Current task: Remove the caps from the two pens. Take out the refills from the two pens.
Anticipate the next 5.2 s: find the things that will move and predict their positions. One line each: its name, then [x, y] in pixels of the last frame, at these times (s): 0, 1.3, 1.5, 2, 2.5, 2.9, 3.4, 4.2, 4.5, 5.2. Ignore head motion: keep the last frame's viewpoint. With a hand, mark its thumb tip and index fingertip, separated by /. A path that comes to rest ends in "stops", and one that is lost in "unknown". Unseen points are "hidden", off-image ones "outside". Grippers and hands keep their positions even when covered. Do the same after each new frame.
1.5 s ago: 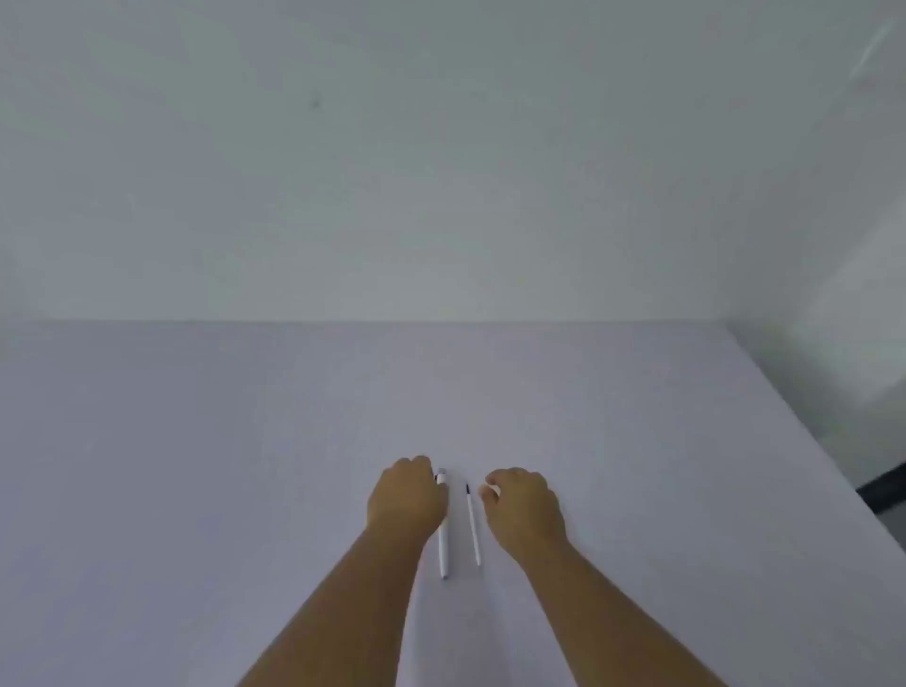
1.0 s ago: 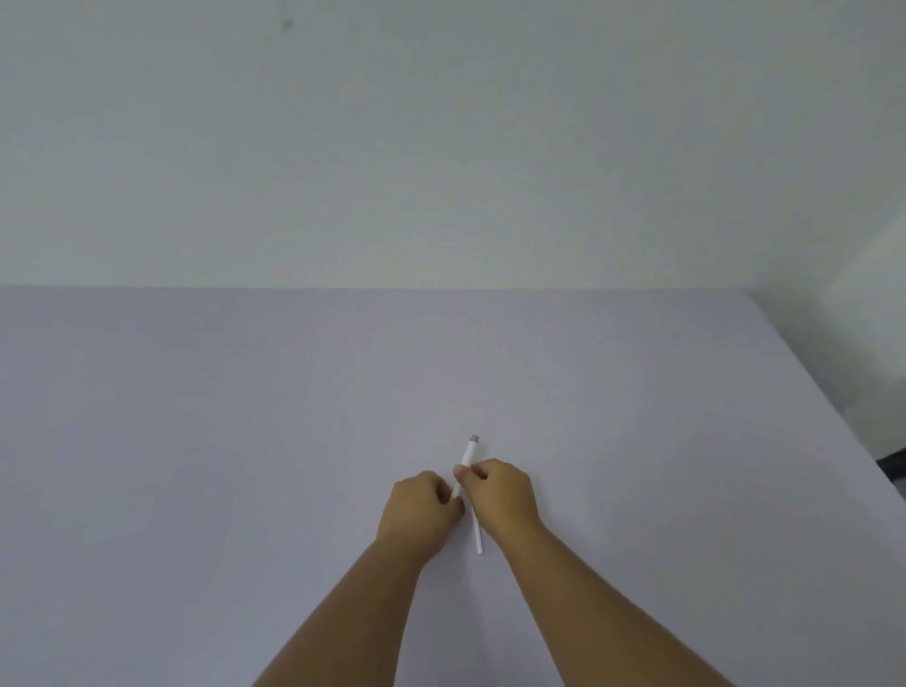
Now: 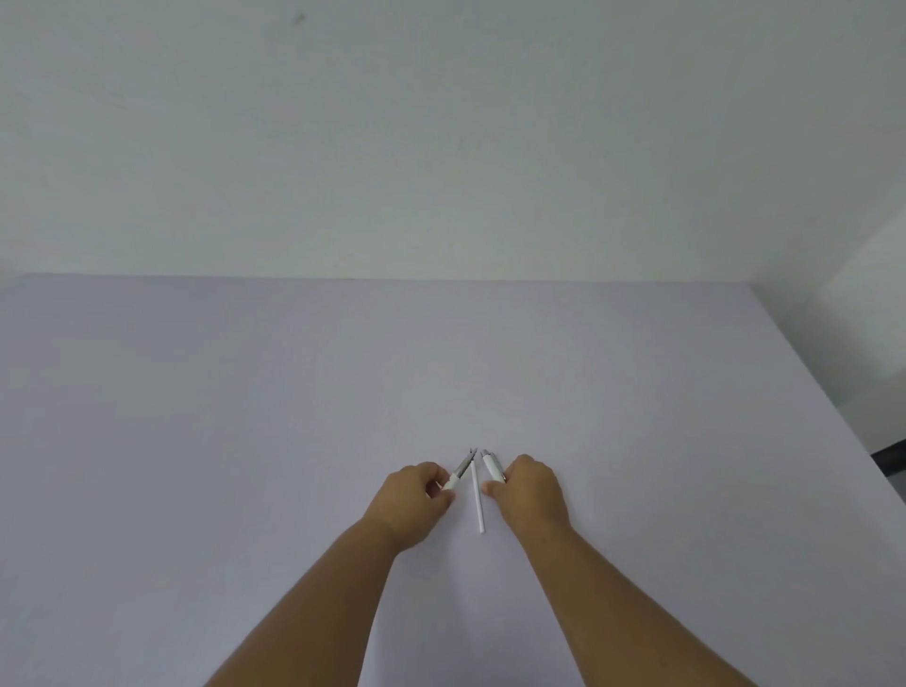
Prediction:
white pen barrel: [447, 486] [445, 470] [446, 469] [446, 466] [449, 467] [449, 466] [441, 463] [444, 500] [452, 500] [458, 478]
white pen cap: [493, 466] [495, 484] stops
silver pen grip section: [464, 465] [465, 468] [471, 468] [465, 466] [467, 465] [469, 467] [493, 440] [506, 469] [513, 473] [513, 473]
clear refill with black and yellow ink: hidden hidden hidden hidden hidden hidden [468, 451] [470, 459] [479, 459] [542, 484]
left hand: [449, 485]/[447, 484] [435, 465]/[444, 481] [437, 463]/[446, 477] [439, 461]/[447, 471] [439, 463]/[445, 477] [440, 463]/[447, 469] [442, 464]/[455, 461] [452, 485]/[463, 479] [460, 484]/[472, 478] [459, 486]/[461, 475]
right hand: [483, 481]/[506, 480] [466, 465]/[469, 468] [464, 449]/[469, 469] [466, 456]/[469, 464] [472, 463]/[473, 459] [464, 455]/[467, 463] [481, 451]/[476, 440] [515, 471]/[514, 469] [522, 462]/[514, 463] [538, 464]/[543, 482]

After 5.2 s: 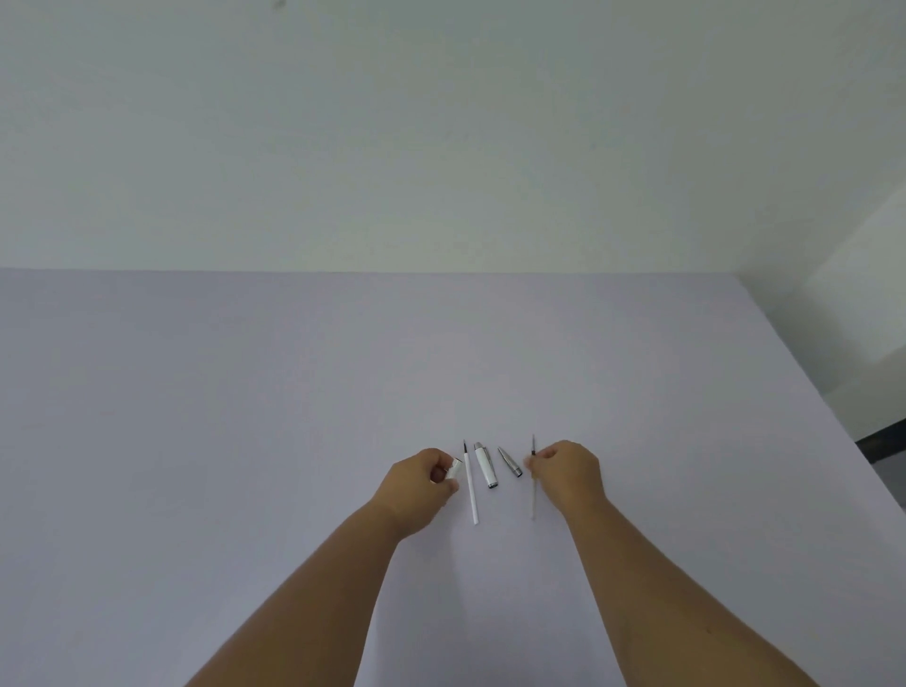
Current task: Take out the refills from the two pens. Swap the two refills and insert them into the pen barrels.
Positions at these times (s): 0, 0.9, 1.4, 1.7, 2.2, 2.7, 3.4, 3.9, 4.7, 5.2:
white pen barrel: [450, 472] [425, 470] [440, 479] [446, 472] [445, 471] [437, 476] [449, 468] stops
white refill with black tip: [470, 483] [458, 468] [473, 435] [473, 440] [460, 449] [451, 453] [459, 453] hidden hidden hidden
silver pen grip section: [510, 462] [510, 462] [510, 462] [510, 462] [510, 462] [503, 432] [471, 434] [461, 447] [467, 454] [469, 444]
left hand: [451, 480]/[453, 469] [425, 476]/[425, 472] [439, 489]/[438, 481] [448, 481]/[446, 476] [448, 477]/[448, 469] [440, 482]/[450, 464] [452, 477]/[458, 455] [448, 473]/[446, 467] [455, 479]/[449, 468] [455, 479]/[447, 469]
right hand: [530, 456]/[535, 473] [471, 476]/[469, 468] [477, 435]/[470, 442] [473, 448]/[469, 456] [504, 431]/[498, 438] [505, 433]/[506, 441] [473, 427]/[472, 429] [453, 430]/[469, 443] [455, 429]/[473, 448] [458, 434]/[460, 440]

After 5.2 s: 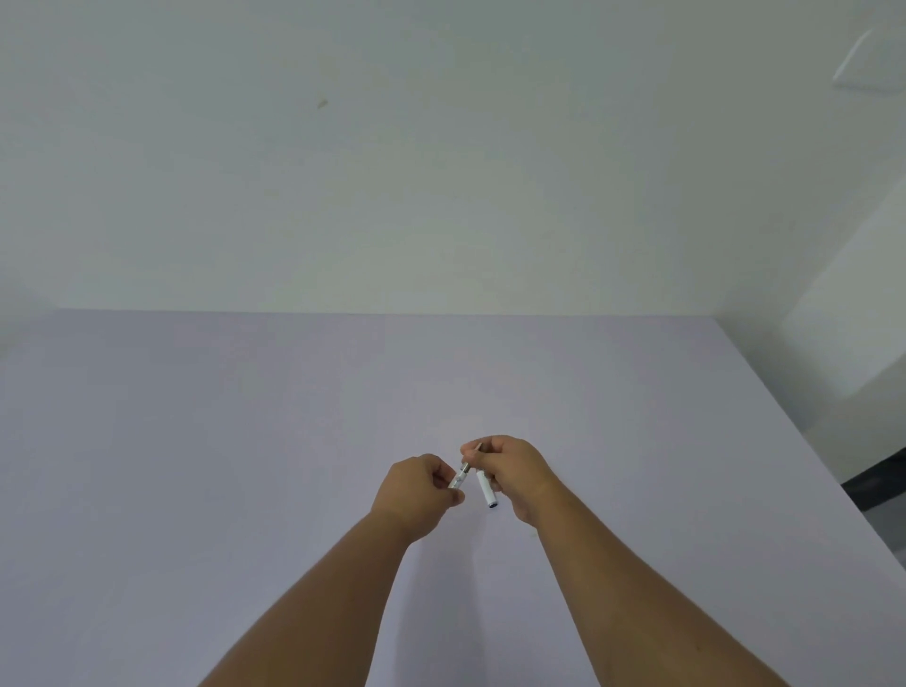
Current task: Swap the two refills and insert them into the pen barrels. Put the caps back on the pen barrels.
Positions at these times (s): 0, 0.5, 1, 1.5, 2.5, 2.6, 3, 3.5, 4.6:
white pen barrel: [456, 482] [456, 481] [461, 476] [461, 476] [445, 509] [446, 510] [453, 510] [452, 519] [458, 525]
white pen cap: [487, 489] [487, 489] [487, 489] [487, 489] [483, 475] [483, 444] [473, 443] [466, 463] [457, 474]
right hand: [462, 451]/[464, 456] [460, 449]/[465, 458] [463, 443]/[476, 459] [462, 441]/[475, 452] [483, 459]/[487, 483] [487, 435]/[482, 456] [475, 437]/[470, 446] [470, 458]/[463, 467] [487, 506]/[488, 512]

